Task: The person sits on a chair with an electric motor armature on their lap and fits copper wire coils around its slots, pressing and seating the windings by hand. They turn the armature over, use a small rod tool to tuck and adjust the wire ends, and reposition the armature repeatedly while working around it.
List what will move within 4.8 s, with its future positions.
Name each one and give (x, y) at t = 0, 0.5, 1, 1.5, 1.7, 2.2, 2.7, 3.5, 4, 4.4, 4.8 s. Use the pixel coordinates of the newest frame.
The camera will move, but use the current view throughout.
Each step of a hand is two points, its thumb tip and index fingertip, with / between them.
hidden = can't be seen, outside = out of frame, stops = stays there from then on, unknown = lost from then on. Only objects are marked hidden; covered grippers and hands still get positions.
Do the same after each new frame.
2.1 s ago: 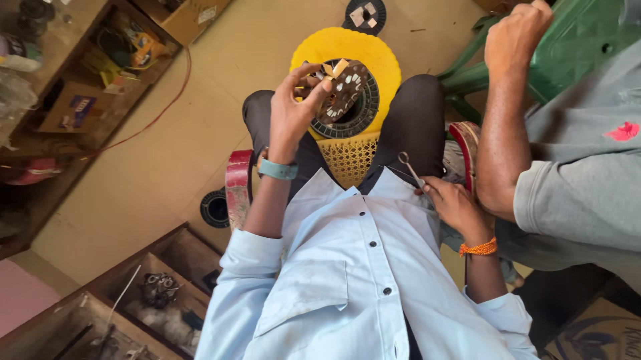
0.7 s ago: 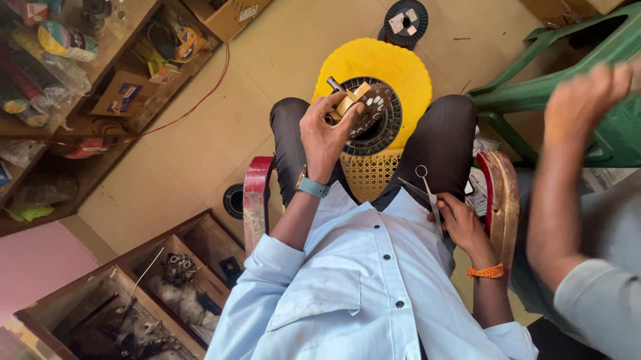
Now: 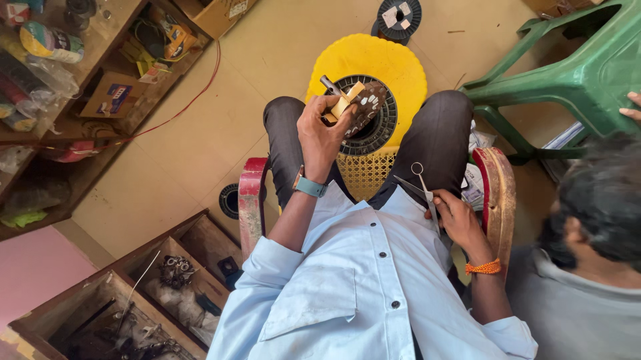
round slotted motor armature with shaft: (362, 106) (352, 100) (351, 97) (343, 109) (343, 109) (337, 116) (352, 111) (363, 111) (368, 110) (368, 107) (372, 108)
metal scissors: (427, 194) (420, 172) (417, 169) (552, 136) (609, 124) outside stops
left hand: (352, 110)/(337, 105) (350, 95)/(333, 88) (347, 92)/(332, 88) (335, 131)/(300, 89) (322, 139)/(280, 102) (323, 142)/(316, 135) (333, 139)/(324, 138) (336, 129)/(327, 118) (342, 111)/(338, 97) (359, 116)/(344, 74) (372, 112)/(358, 87)
right hand: (437, 199)/(431, 197) (420, 170)/(416, 163) (417, 151)/(410, 141) (560, 145)/(550, 136) (613, 116)/(607, 107) (609, 109)/(610, 101) (488, 93)/(476, 81) (394, 115)/(391, 95) (398, 134)/(397, 117) (381, 129)/(384, 113) (396, 129)/(401, 127)

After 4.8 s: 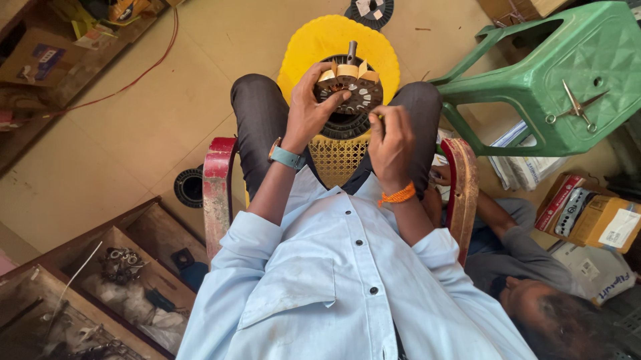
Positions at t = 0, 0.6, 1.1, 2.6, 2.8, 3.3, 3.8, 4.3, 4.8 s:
thin copper wire: (369, 112) (379, 77) (364, 64) (354, 57) (343, 55) (345, 95) (359, 125) (393, 128) hidden
left hand: (348, 94)/(335, 67) (350, 92)/(336, 72) (350, 94)/(336, 72) (346, 54)/outside (332, 48)/outside (338, 58)/outside (335, 44)/(345, 23) (356, 102)/(339, 49) (317, 101)/(310, 76)
right hand: (372, 112)/(377, 111) (387, 76)/(386, 76) (371, 59)/(369, 62) (368, 45)/(374, 42) (357, 51)/(361, 55) (358, 126)/(362, 131) (369, 152)/(372, 156) (418, 147)/(419, 149) (407, 156)/(412, 134)

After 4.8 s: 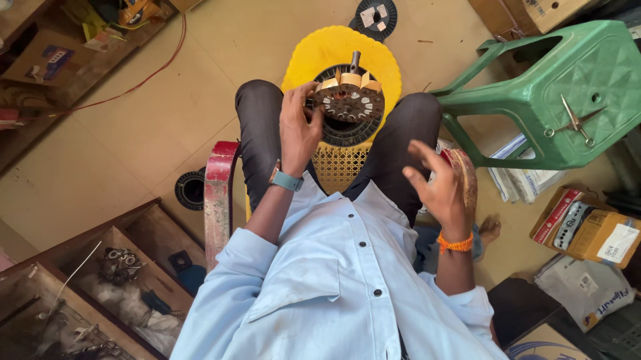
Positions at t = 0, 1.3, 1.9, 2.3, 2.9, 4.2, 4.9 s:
round slotted motor armature with shaft: (349, 98) (374, 89) (374, 89) (374, 90) (373, 88) (366, 86) (371, 85)
left hand: (319, 110)/(313, 84) (318, 45)/(333, 31) (332, 129)/(335, 109) (359, 137)/(348, 104) (350, 121)/(350, 95) (327, 144)/(300, 102) (368, 114)/(362, 88)
right hand: (407, 166)/(412, 144) (365, 138)/(364, 121) (351, 151)/(344, 136) (376, 138)/(378, 116) (367, 141)/(361, 128) (353, 133)/(345, 113) (389, 111)/(378, 112)

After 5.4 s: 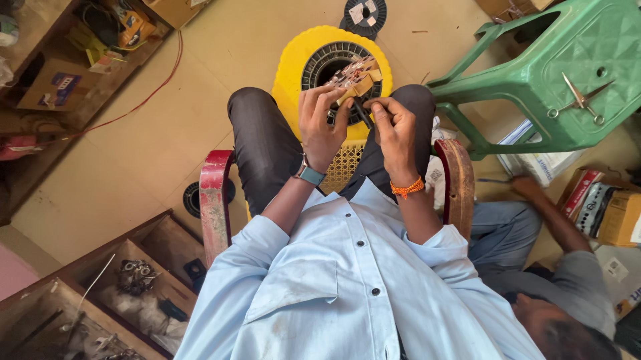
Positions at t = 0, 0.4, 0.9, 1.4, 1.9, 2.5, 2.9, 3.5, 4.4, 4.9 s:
round slotted motor armature with shaft: (353, 81) (351, 81) (349, 81) (353, 81) (352, 82) (348, 83) (332, 92) stops
thin copper wire: (361, 104) (360, 110) (360, 118) (361, 120) (367, 121) (383, 115) (375, 124) (388, 116) (328, 64) (317, 67)
left hand: (349, 101)/(342, 90) (349, 99)/(343, 88) (347, 96)/(338, 88) (363, 106)/(345, 80) (354, 98)/(347, 78) (349, 97)/(351, 72) (331, 107)/(338, 82) (342, 105)/(339, 86) (343, 103)/(344, 81) (337, 105)/(339, 82)
right hand: (375, 105)/(366, 108) (370, 110)/(361, 114) (369, 118)/(362, 119) (370, 123)/(365, 121) (377, 126)/(372, 124) (407, 124)/(400, 124) (400, 133)/(393, 133) (416, 120)/(410, 121) (329, 50)/(332, 61) (321, 54)/(322, 63)

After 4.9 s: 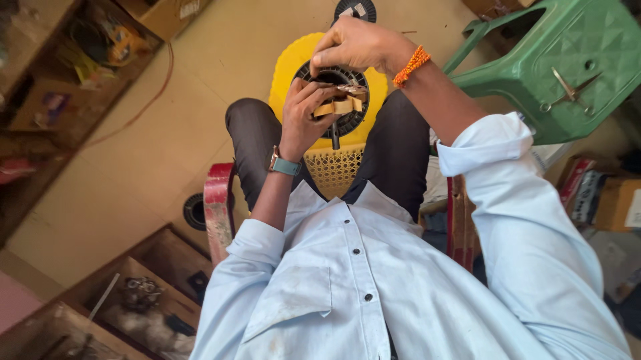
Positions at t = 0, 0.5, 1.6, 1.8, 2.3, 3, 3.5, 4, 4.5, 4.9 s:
round slotted motor armature with shaft: (338, 101) (325, 106) (332, 100) stops
thin copper wire: (317, 77) (301, 67) (324, 64) (328, 110) (347, 133) (386, 124) (395, 60) (369, 48) (364, 76) (332, 120)
left hand: (338, 113)/(340, 91) (324, 122)/(327, 95) (309, 75)/(299, 24) (309, 81)/(308, 22) (333, 91)/(351, 49) (335, 122)/(325, 75) (351, 75)/(355, 56) (354, 83)/(368, 67) (341, 85)/(345, 85) (328, 93)/(333, 90)
right hand: (320, 64)/(320, 72) (302, 52)/(301, 55) (347, 55)/(350, 54) (354, 131)/(357, 131) (361, 168)/(361, 171) (417, 131)/(413, 133) (430, 44)/(430, 49) (378, 13)/(393, 24) (387, 62)/(390, 68) (336, 155)/(339, 156)

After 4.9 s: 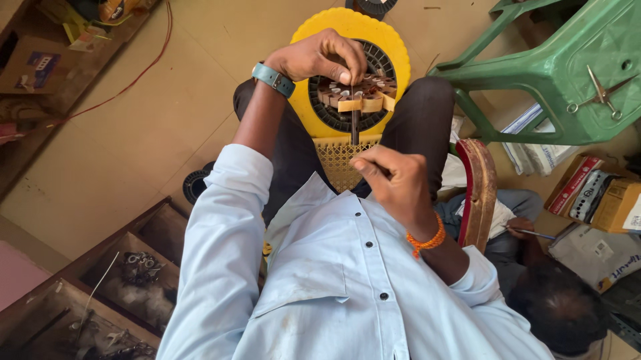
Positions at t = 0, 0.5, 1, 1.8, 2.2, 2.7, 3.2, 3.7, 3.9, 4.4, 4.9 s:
thin copper wire: (353, 118) (369, 128) (380, 134) (358, 114) (371, 116) (396, 97) (357, 59) (356, 56) (362, 71) (357, 115) (363, 116)
left hand: (349, 85)/(355, 82) (359, 92)/(363, 88) (339, 124)/(348, 76) (349, 110)/(357, 88) (351, 117)/(353, 73) (352, 105)/(361, 84) (367, 122)/(360, 74) (362, 60)/(342, 42) (350, 76)/(345, 52) (355, 89)/(358, 69) (354, 119)/(368, 79)
right hand: (357, 159)/(359, 159) (382, 162)/(380, 163) (403, 151)/(405, 148) (367, 118)/(365, 111) (379, 121)/(374, 118) (406, 95)/(406, 92) (362, 48)/(362, 46) (359, 43)/(364, 36) (377, 60)/(384, 58) (355, 142)/(358, 142) (370, 125)/(374, 130)

